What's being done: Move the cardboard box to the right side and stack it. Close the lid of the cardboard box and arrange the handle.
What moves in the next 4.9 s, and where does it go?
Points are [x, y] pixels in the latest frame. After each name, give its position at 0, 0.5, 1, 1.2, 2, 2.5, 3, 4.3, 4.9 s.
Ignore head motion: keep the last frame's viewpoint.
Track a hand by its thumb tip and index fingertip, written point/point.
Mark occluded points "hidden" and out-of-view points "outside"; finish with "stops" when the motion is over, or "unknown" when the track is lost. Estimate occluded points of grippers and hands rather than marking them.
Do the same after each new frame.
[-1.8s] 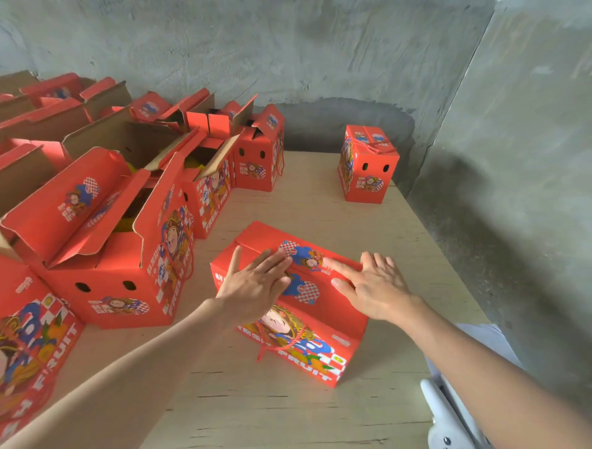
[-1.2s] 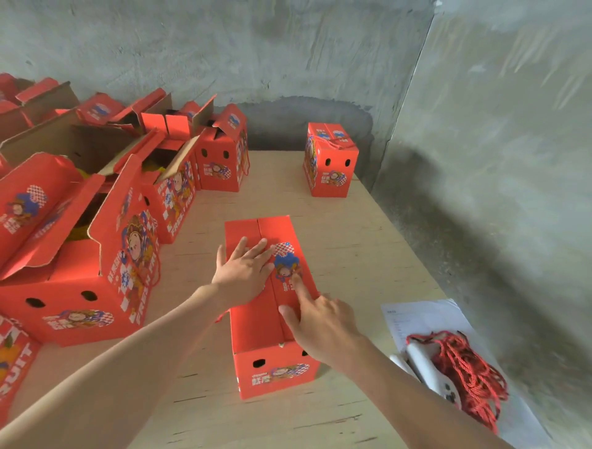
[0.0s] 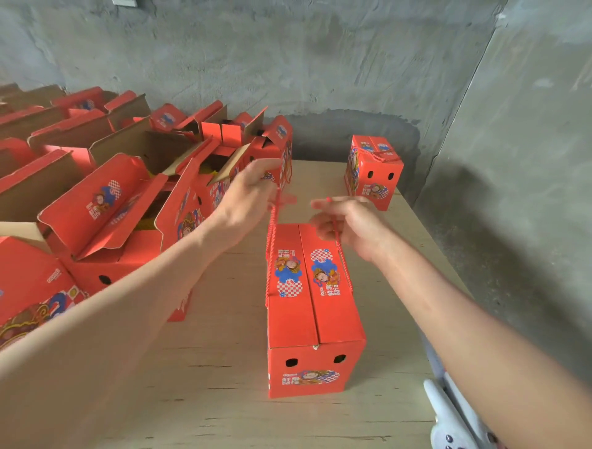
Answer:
red cardboard fruit box: [313, 313] [313, 313] [314, 295] [310, 293] [320, 270] [323, 265] [332, 231] [337, 169] [337, 169]
left hand: [268, 189]/[281, 161] [280, 267]/[287, 280] [283, 250]/[287, 235] [277, 244]/[281, 235] [300, 273]/[294, 252] [294, 291]/[299, 282] [302, 248]/[311, 235] [228, 181]/[231, 160] [226, 181]/[231, 160]
right hand: [316, 207]/[310, 207] [306, 202]/[302, 204] [300, 137]/[300, 145] [306, 149]/[304, 154] [327, 248]/[337, 243] [317, 304]/[306, 258] [339, 246]/[321, 213] [271, 181]/[269, 169] [268, 197]/[266, 184]

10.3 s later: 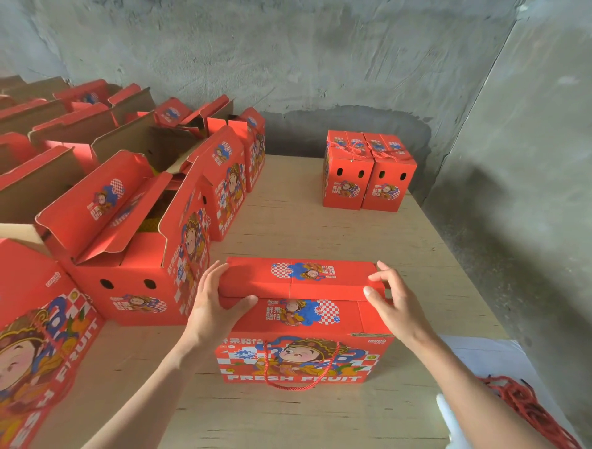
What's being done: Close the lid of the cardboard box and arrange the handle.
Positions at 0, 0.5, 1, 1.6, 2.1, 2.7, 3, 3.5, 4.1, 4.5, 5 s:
red cardboard fruit box: [301, 321] [301, 322] [301, 322] [303, 322] [300, 321] [301, 322] [301, 322] [301, 320] [304, 321] [319, 311] [323, 317]
left hand: [251, 294]/[227, 260] [256, 283]/[251, 247] [277, 288]/[269, 248] [301, 289]/[300, 247] [289, 290]/[297, 252] [272, 285]/[274, 250] [271, 281]/[274, 246] [239, 271]/[225, 257] [315, 338]/[305, 314] [295, 276]/[292, 251] [279, 276]/[263, 319]
right hand: [364, 290]/[367, 280] [360, 286]/[349, 264] [360, 284]/[349, 262] [354, 285]/[339, 260] [345, 289]/[328, 266] [348, 290]/[330, 269] [343, 294]/[328, 270] [357, 287]/[359, 254] [353, 283]/[342, 266] [368, 331]/[366, 293] [360, 345]/[366, 315]

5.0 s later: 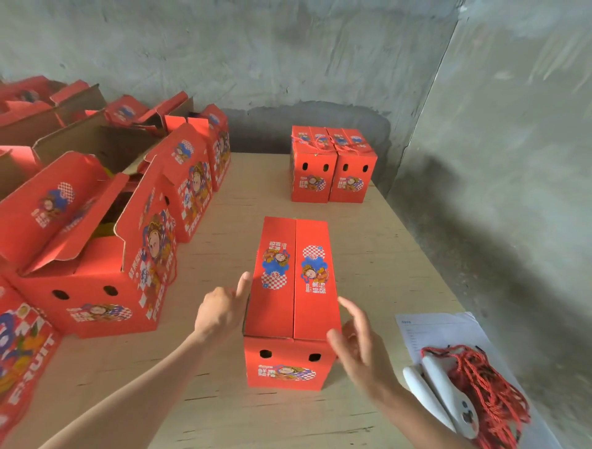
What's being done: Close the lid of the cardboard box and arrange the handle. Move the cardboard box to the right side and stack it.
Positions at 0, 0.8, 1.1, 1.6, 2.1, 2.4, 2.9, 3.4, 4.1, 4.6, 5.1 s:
red cardboard fruit box: [291, 305] [293, 312] [294, 310] [297, 258] [290, 253] [277, 239] [269, 239] [272, 202] [276, 161] stops
left hand: [247, 270]/[233, 314] [280, 197]/[270, 228] [261, 252]/[265, 253] [254, 235]/[251, 214] [265, 242]/[266, 214] [257, 256]/[257, 238] [245, 260]/[255, 253] [245, 225]/[252, 198] [193, 181]/[194, 160] [159, 169]/[172, 145] [166, 218]/[168, 196]
right hand: [326, 327]/[332, 300] [288, 218]/[276, 223] [289, 200]/[288, 205] [284, 101]/[286, 104] [283, 120]/[279, 116] [272, 154]/[268, 159] [279, 295]/[258, 244] [272, 240]/[257, 211] [271, 175]/[261, 146] [179, 200]/[184, 177] [166, 197]/[189, 175]

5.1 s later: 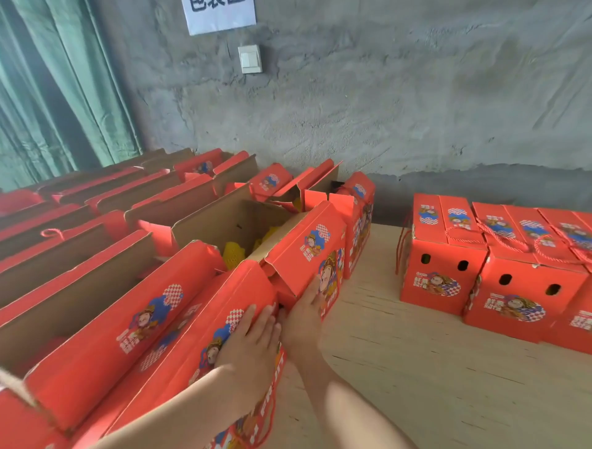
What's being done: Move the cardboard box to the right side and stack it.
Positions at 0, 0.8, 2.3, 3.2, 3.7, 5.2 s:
red cardboard fruit box: [303, 268] [337, 301] outside outside outside outside
left hand: [274, 351]/[284, 312] [247, 368]/[272, 335] outside outside outside outside
right hand: [283, 304]/[317, 275] [365, 336]/[370, 323] outside unknown

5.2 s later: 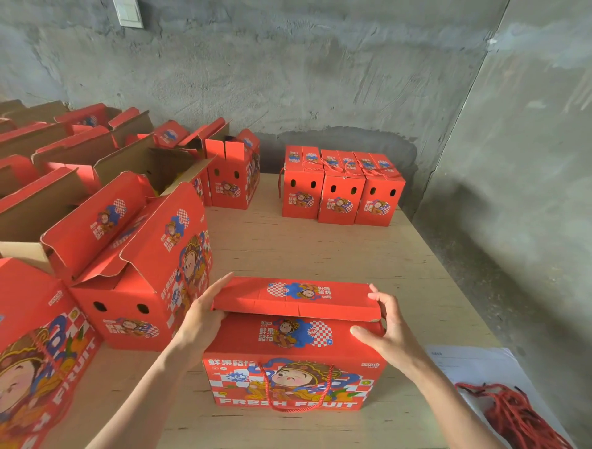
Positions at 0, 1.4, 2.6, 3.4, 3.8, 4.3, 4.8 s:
red cardboard fruit box: [294, 344] [295, 346] [296, 343] [297, 342] [299, 341] [297, 332] [309, 329]
left hand: [220, 312]/[236, 271] [284, 309]/[280, 270] [272, 298]/[278, 267] [227, 306]/[215, 294] [235, 308]/[218, 283] [257, 304]/[245, 271] [292, 321]/[270, 290]
right hand: [350, 327]/[363, 298] [324, 308]/[313, 279] [334, 321]/[320, 293] [356, 306]/[363, 276] [350, 307]/[357, 261] [347, 316]/[354, 293] [333, 332]/[363, 330]

